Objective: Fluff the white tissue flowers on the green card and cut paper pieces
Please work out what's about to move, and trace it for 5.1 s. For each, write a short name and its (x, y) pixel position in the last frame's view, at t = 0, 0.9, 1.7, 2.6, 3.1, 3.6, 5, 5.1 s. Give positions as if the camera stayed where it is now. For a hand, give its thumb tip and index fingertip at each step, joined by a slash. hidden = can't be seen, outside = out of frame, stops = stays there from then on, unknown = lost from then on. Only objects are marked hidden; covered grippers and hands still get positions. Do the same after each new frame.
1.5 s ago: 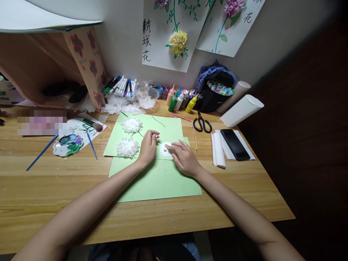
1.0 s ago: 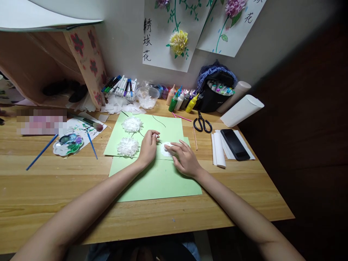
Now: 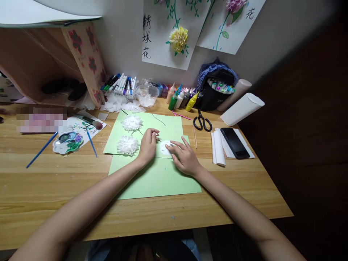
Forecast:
left hand: (154, 132)/(159, 133) (168, 139)/(166, 138) (161, 131)/(165, 139) (161, 136)/(164, 143) (161, 137)/(164, 143) (161, 137)/(163, 143) (170, 151)/(165, 141) (170, 150)/(165, 141)
right hand: (173, 155)/(166, 148) (173, 150)/(170, 140) (175, 149)/(173, 148) (173, 164)/(166, 155) (172, 165)/(167, 151) (175, 161)/(169, 149) (181, 161)/(171, 153) (181, 160)/(171, 153)

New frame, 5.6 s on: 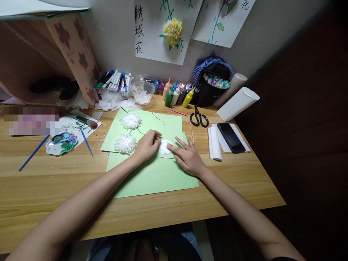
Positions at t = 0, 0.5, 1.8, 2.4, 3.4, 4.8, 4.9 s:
left hand: (159, 139)/(161, 137) (159, 138)/(161, 137) (159, 135)/(161, 138) (157, 132)/(161, 137) (168, 146)/(161, 132) stops
right hand: (175, 156)/(166, 146) (169, 162)/(163, 147) (166, 164)/(159, 150) (162, 166)/(157, 147) (168, 143)/(166, 129) (168, 152)/(164, 130) (168, 149)/(163, 132)

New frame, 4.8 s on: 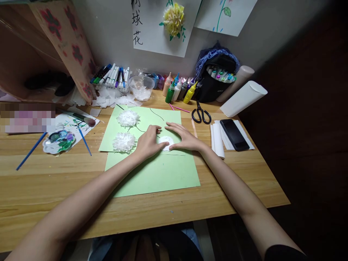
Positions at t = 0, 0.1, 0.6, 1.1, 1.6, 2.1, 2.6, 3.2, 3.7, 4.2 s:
left hand: (168, 143)/(161, 129) (167, 142)/(162, 131) (162, 136)/(162, 132) (168, 139)/(162, 131) (165, 134)/(161, 129) (165, 134)/(161, 129) (166, 133)/(161, 128) (164, 127)/(161, 128) (161, 127)/(160, 128) (161, 127)/(160, 128)
right hand: (169, 150)/(164, 128) (169, 147)/(163, 129) (166, 141)/(164, 130) (167, 139)/(164, 131) (167, 138)/(163, 131) (169, 134)/(162, 130) (169, 133)/(163, 132) (170, 136)/(162, 131) (169, 140)/(163, 127) (169, 146)/(166, 126)

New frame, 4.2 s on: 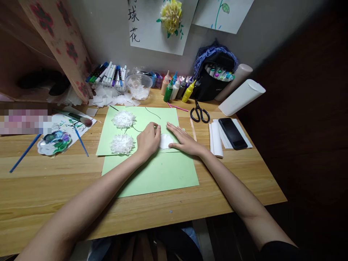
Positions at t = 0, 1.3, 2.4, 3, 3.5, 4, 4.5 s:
left hand: (159, 126)/(158, 127) (155, 127)/(158, 127) stops
right hand: (167, 145)/(164, 126) (170, 152)/(170, 133) (167, 143)/(159, 134) (164, 146)/(157, 135) (163, 151)/(156, 139) (154, 162)/(154, 141) (162, 154)/(155, 148)

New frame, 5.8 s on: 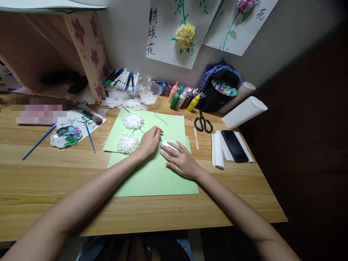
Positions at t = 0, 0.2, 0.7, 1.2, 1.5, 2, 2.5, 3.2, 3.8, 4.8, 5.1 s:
right hand: (167, 162)/(160, 154) (171, 162)/(163, 155) (176, 161)/(168, 156) (177, 160)/(171, 155) (180, 158)/(171, 153) (182, 155)/(174, 150) (178, 158)/(172, 150) (174, 161)/(166, 153) (176, 161)/(168, 154) (181, 158)/(173, 151) (179, 161)/(171, 152)

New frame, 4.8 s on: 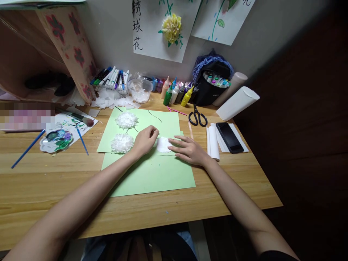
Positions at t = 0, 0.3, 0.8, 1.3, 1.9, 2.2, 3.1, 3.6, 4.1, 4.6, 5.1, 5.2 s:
left hand: (157, 130)/(158, 134) (158, 131)/(159, 134) (157, 131)/(159, 135) (157, 131)/(159, 135) (165, 140)/(160, 134) (171, 147)/(161, 134) (157, 132)/(160, 133) (156, 134)/(160, 134) stops
right hand: (176, 154)/(168, 148) (175, 157)/(166, 149) (176, 153)/(169, 144) (175, 154)/(170, 149) (179, 150)/(171, 145) (180, 149)/(171, 144) (170, 150)/(165, 137) (169, 151)/(164, 139) (170, 159)/(162, 149) (169, 160)/(161, 148) (171, 155)/(162, 144) (168, 156)/(161, 143)

